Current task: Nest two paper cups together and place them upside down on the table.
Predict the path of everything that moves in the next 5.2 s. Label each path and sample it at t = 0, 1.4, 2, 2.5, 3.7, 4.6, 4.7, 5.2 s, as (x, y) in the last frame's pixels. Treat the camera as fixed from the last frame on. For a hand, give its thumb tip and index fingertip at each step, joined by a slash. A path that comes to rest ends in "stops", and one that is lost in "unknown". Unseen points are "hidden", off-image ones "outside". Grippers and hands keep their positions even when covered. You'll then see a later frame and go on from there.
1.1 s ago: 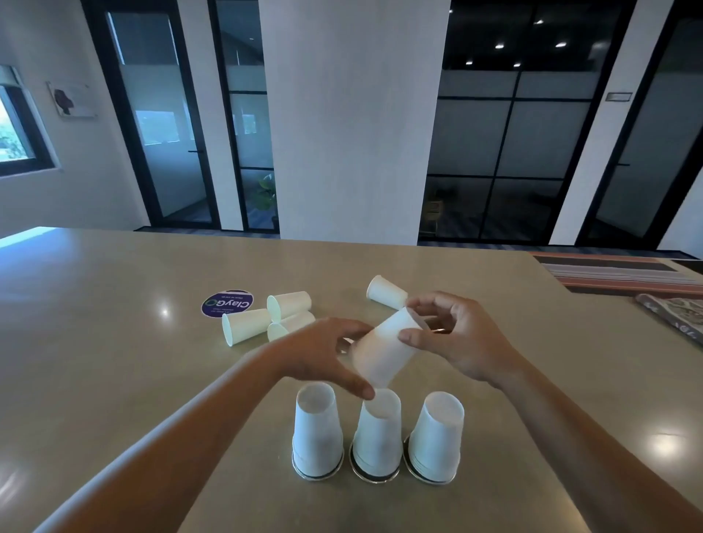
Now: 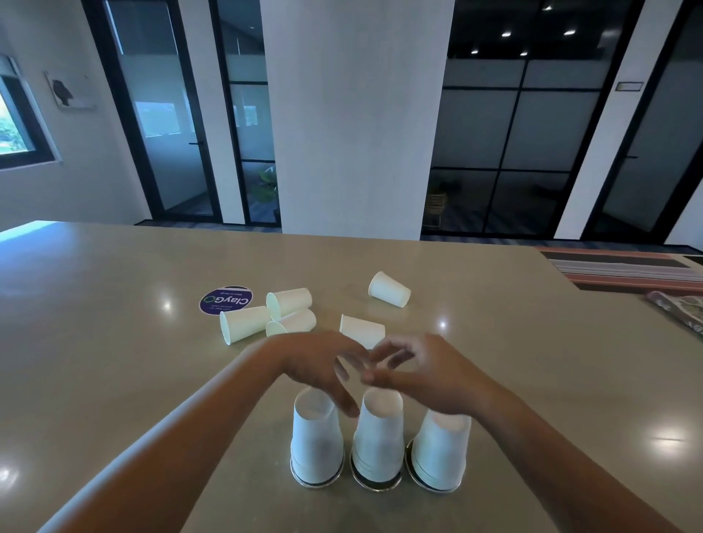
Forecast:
white paper cup: (362, 332) (371, 317) (405, 320) (455, 375) (437, 426) stops
white paper cup: (291, 323) (310, 318) (374, 325) hidden hidden hidden hidden hidden
left hand: (357, 414)/(377, 368) (308, 333)/(295, 307) (372, 332)/(384, 307) (440, 416)/(451, 378) (432, 443)/(438, 406) (361, 336)/(359, 315) (341, 331)/(340, 305) (291, 331)/(280, 288)
right hand: (359, 380)/(365, 365) (380, 335)/(381, 311) (425, 328)/(419, 296) (459, 376)/(463, 335) (430, 445)/(439, 397) (390, 320)/(392, 315) (386, 320)/(387, 313) (396, 313)/(396, 299)

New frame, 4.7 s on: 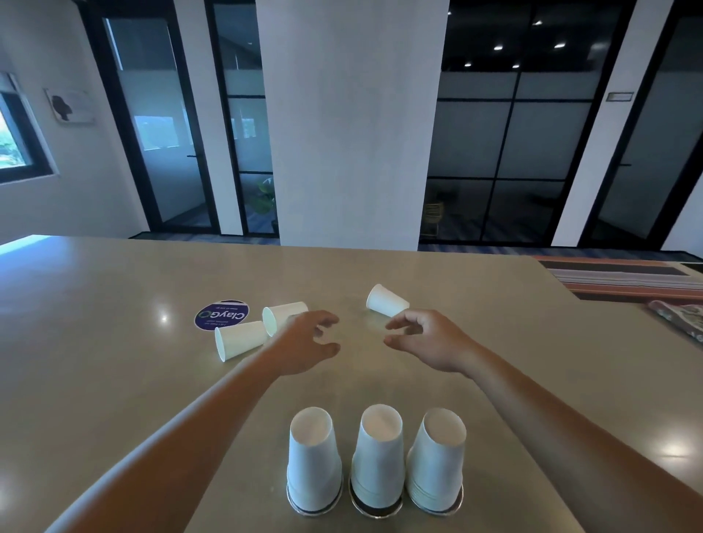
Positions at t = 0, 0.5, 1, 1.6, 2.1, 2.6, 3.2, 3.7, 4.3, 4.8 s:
white paper cup: (283, 318) (283, 318) (283, 318) (270, 317) (270, 330) (294, 305) (361, 265) (393, 310) (401, 350) (376, 338)
white paper cup: (239, 340) (239, 340) (239, 340) (223, 347) (209, 353) (257, 367) (344, 357) (396, 401) (393, 451) (377, 452)
white paper cup: (387, 301) (387, 301) (383, 299) (377, 313) (370, 325) (377, 319) (462, 378) (445, 437) (445, 443) (439, 446)
left hand: (339, 348)/(337, 321) (287, 347)/(276, 302) (295, 320)/(276, 292) (267, 332)/(249, 288) (268, 352)/(251, 326) (290, 323)/(280, 294) (362, 297)/(347, 269) (402, 349)/(374, 314) (414, 387)/(378, 344) (386, 382)/(347, 333)
right hand: (384, 337)/(385, 328) (395, 327)/(395, 313) (386, 304)/(400, 286) (384, 327)/(393, 315) (378, 340)/(383, 322) (394, 332)/(391, 310) (468, 366)/(483, 354) (442, 441)/(452, 410) (439, 450)/(450, 411) (420, 380)/(398, 299)

